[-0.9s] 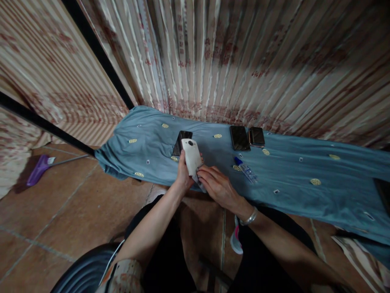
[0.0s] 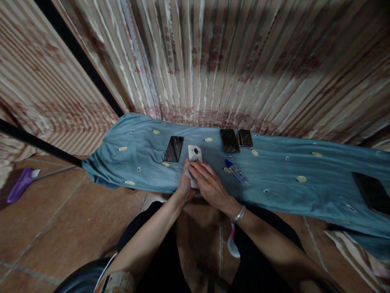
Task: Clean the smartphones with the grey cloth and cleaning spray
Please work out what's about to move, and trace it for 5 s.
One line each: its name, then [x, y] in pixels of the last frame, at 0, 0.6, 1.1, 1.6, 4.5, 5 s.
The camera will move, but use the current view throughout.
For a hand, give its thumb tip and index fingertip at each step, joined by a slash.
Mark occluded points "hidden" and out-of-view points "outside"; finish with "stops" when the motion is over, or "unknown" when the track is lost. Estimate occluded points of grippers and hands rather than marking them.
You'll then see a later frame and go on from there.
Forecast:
white smartphone: [195, 165] [200, 174] [191, 172] hidden hidden [204, 176]
small grey cloth: [190, 173] [197, 157] [186, 165] [188, 167] [198, 170] [210, 165]
right hand: [197, 179]/[187, 167] [202, 167]/[195, 153] [194, 175]/[184, 162] [196, 177]/[187, 162] [205, 180]/[200, 164] [213, 170]/[211, 154]

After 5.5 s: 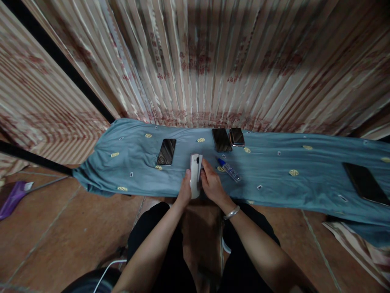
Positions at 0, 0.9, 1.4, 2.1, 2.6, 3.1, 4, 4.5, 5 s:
white smartphone: [195, 176] [191, 172] [181, 167] [181, 169] [187, 171] [190, 171] [198, 180] [193, 174] [186, 170]
small grey cloth: [200, 165] [188, 169] [183, 183] [191, 179] [195, 176] [198, 168] [195, 159] [189, 169] [183, 184]
left hand: [189, 168]/[198, 168] [182, 164]/[194, 162] [170, 163]/[187, 164] [170, 163]/[187, 160] [177, 164]/[194, 164] [181, 166]/[195, 161] [191, 171]/[200, 165] [183, 169]/[194, 164] [176, 164]/[194, 166]
right hand: [202, 172]/[199, 158] [193, 178]/[183, 166] [186, 192]/[177, 184] [195, 187]/[186, 180] [200, 182]/[192, 174] [200, 172]/[193, 165] [202, 167]/[194, 156] [195, 178]/[184, 170] [190, 192]/[178, 184]

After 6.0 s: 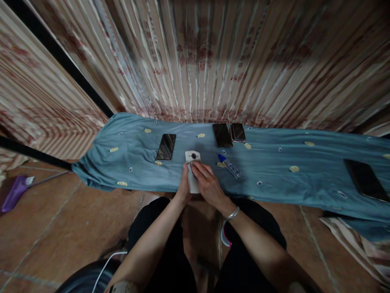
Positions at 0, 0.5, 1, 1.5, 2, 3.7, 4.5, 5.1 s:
white smartphone: [193, 172] [197, 174] [188, 167] [180, 165] [182, 165] hidden [190, 169] [183, 169]
small grey cloth: [190, 166] [199, 159] [194, 168] [192, 181] [184, 182] [198, 151] [196, 166] [193, 176]
left hand: [186, 164]/[195, 160] [189, 166]/[199, 160] [177, 162]/[194, 159] [169, 159]/[188, 157] [171, 160]/[189, 160] unknown
right hand: [198, 176]/[188, 165] [204, 167]/[196, 155] [202, 177]/[190, 167] [198, 182]/[187, 175] [188, 187]/[180, 182] [203, 158]/[197, 148] [197, 164]/[191, 161] [194, 173]/[189, 173]

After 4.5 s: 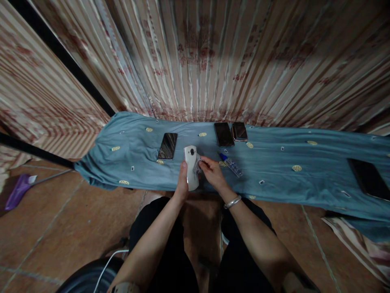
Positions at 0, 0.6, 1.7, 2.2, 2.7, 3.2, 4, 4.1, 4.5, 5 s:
white smartphone: [192, 168] [185, 168] [183, 165] [188, 169] [195, 175] [193, 174] [196, 175] [196, 175] [196, 176] [193, 173]
small grey cloth: [198, 165] [195, 175] [182, 181] [186, 177] [192, 157] [196, 158] [194, 155] [193, 155] [190, 157] [197, 156]
left hand: [186, 160]/[192, 158] [174, 160]/[191, 156] [177, 158]/[186, 161] [183, 160]/[192, 165] [192, 164]/[198, 160] [189, 163]/[196, 161] [192, 164]/[199, 160] [192, 165]/[198, 160] [191, 166]/[197, 160] [186, 164]/[196, 159]
right hand: [199, 162]/[193, 160] [196, 172]/[190, 172] [189, 188]/[178, 180] [193, 183]/[182, 172] [198, 168]/[190, 155] [200, 164]/[195, 152] [200, 164]/[192, 150] [199, 165]/[190, 152] [197, 167]/[187, 156] [201, 165]/[194, 154]

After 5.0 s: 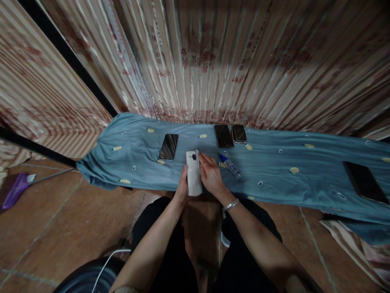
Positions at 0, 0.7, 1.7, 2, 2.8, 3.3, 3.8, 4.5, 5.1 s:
white smartphone: [194, 173] [188, 168] [188, 168] [190, 169] [199, 176] [200, 178] [191, 169] [186, 168] [186, 167]
small grey cloth: [197, 157] [181, 177] [196, 172] [198, 172] [204, 157] [196, 160] [185, 181] [191, 182] [192, 182]
left hand: [187, 164]/[197, 160] [180, 163]/[193, 164] [178, 162]/[191, 161] [182, 163]/[193, 161] [193, 168]/[205, 168] [192, 167]/[206, 165] [178, 163]/[199, 166] [175, 161]/[193, 160] [176, 161]/[194, 159]
right hand: [202, 166]/[195, 155] [190, 186]/[178, 176] [200, 178]/[192, 170] [201, 173]/[194, 166] [209, 164]/[201, 155] [204, 168]/[194, 160] [194, 190]/[182, 182] [197, 189]/[186, 182] [197, 188]/[187, 180]

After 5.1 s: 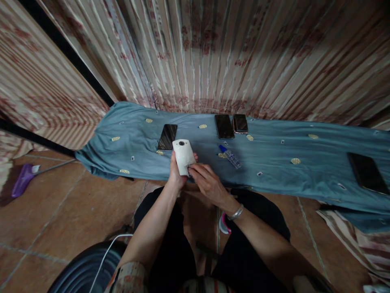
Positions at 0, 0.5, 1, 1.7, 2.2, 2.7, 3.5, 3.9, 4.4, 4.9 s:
white smartphone: [184, 158] [192, 162] [201, 170] [200, 167] [199, 168] [197, 164] [187, 159] [192, 161] [193, 162] [182, 159]
small grey cloth: [190, 172] [194, 165] [197, 150] [207, 149] [200, 149] [192, 161] [185, 172] [193, 158] [196, 145] [189, 149]
left hand: [174, 151]/[192, 150] [183, 155]/[196, 153] [197, 159]/[203, 154] [193, 158]/[208, 160] [191, 156]/[206, 156] [187, 155]/[199, 152] [171, 151]/[195, 155] [182, 153]/[196, 152] [184, 154]/[195, 150] [172, 153]/[186, 148]
right hand: [194, 178]/[185, 170] [199, 172]/[188, 163] [202, 159]/[194, 147] [210, 153]/[203, 143] [206, 156]/[200, 144] [198, 169]/[188, 159] [195, 184]/[183, 173] [200, 171]/[190, 159] [200, 156]/[194, 143] [192, 160]/[186, 149]

